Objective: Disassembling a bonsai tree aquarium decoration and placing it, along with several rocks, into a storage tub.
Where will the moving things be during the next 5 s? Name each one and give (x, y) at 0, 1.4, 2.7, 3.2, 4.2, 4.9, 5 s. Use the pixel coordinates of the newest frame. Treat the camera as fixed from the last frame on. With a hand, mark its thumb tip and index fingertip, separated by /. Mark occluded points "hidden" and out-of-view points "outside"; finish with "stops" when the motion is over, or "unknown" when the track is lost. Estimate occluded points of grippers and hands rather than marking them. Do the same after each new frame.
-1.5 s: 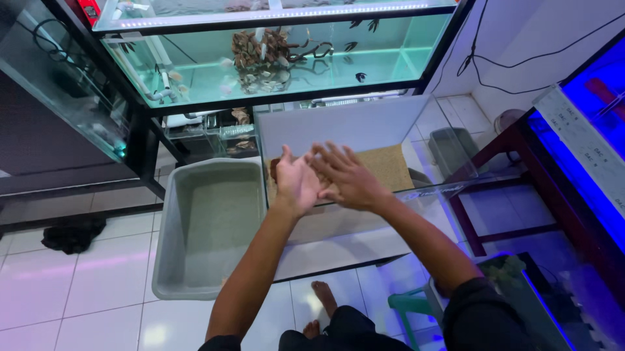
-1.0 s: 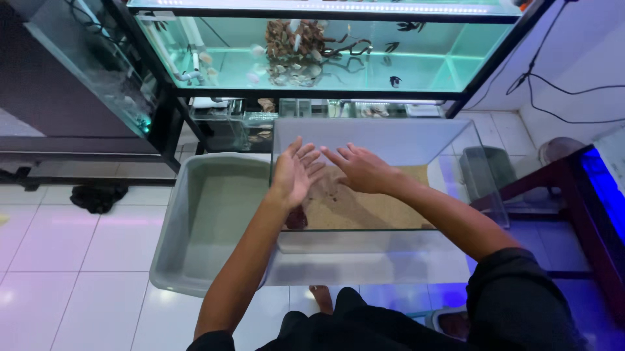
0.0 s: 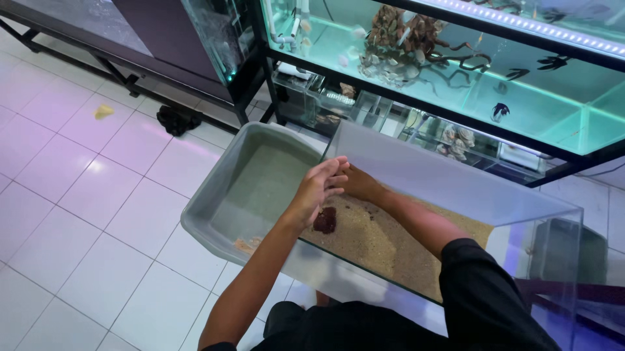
left hand: (336, 161)/(345, 157) (403, 211)/(387, 167) (394, 215)/(384, 157) (390, 221)/(383, 161) (388, 225)/(382, 194) (391, 208)/(390, 181) (385, 208)/(386, 182)
right hand: (340, 184)/(332, 179) (401, 212)/(412, 191) (382, 200)/(404, 173) (389, 212)/(398, 177) (371, 216)/(401, 176) (376, 213)/(415, 176) (375, 218)/(412, 175)

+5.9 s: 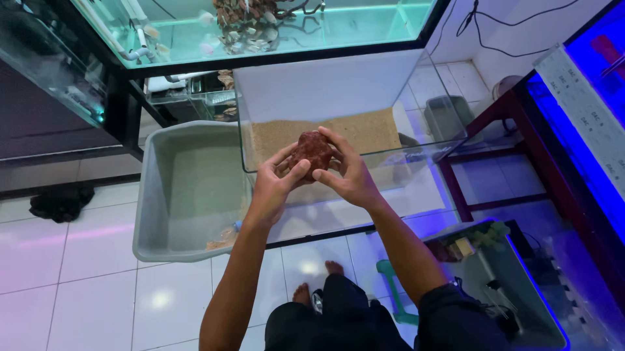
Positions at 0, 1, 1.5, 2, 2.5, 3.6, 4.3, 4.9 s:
large reddish-brown rock: (312, 153) (335, 223) (357, 256) (401, 256) (458, 261) (440, 262) (435, 268) (437, 268)
left hand: (309, 161)/(302, 141) (334, 232)/(324, 211) (355, 263)/(347, 242) (400, 259)/(394, 241) (456, 263)/(451, 248) (446, 258)/(444, 249) (445, 261)/(445, 254) (463, 259)/(463, 250)
right hand: (312, 175)/(321, 129) (333, 238)/(339, 205) (355, 267)/(361, 236) (397, 264)/(408, 237) (446, 267)/(464, 247) (425, 269)/(427, 252) (430, 275)/(429, 262) (464, 267)/(463, 255)

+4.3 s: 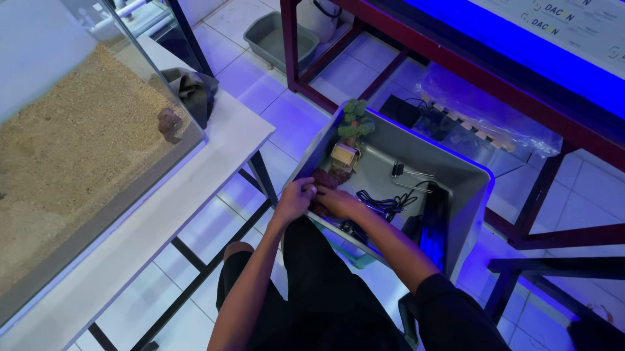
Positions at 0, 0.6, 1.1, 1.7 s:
left hand: (315, 188)/(314, 180) (317, 174)/(316, 162) (240, 194)/(245, 176) outside/(32, 323)
right hand: (322, 214)/(312, 200) (329, 182)/(323, 168) (284, 192)/(265, 174) (108, 314)/(79, 292)

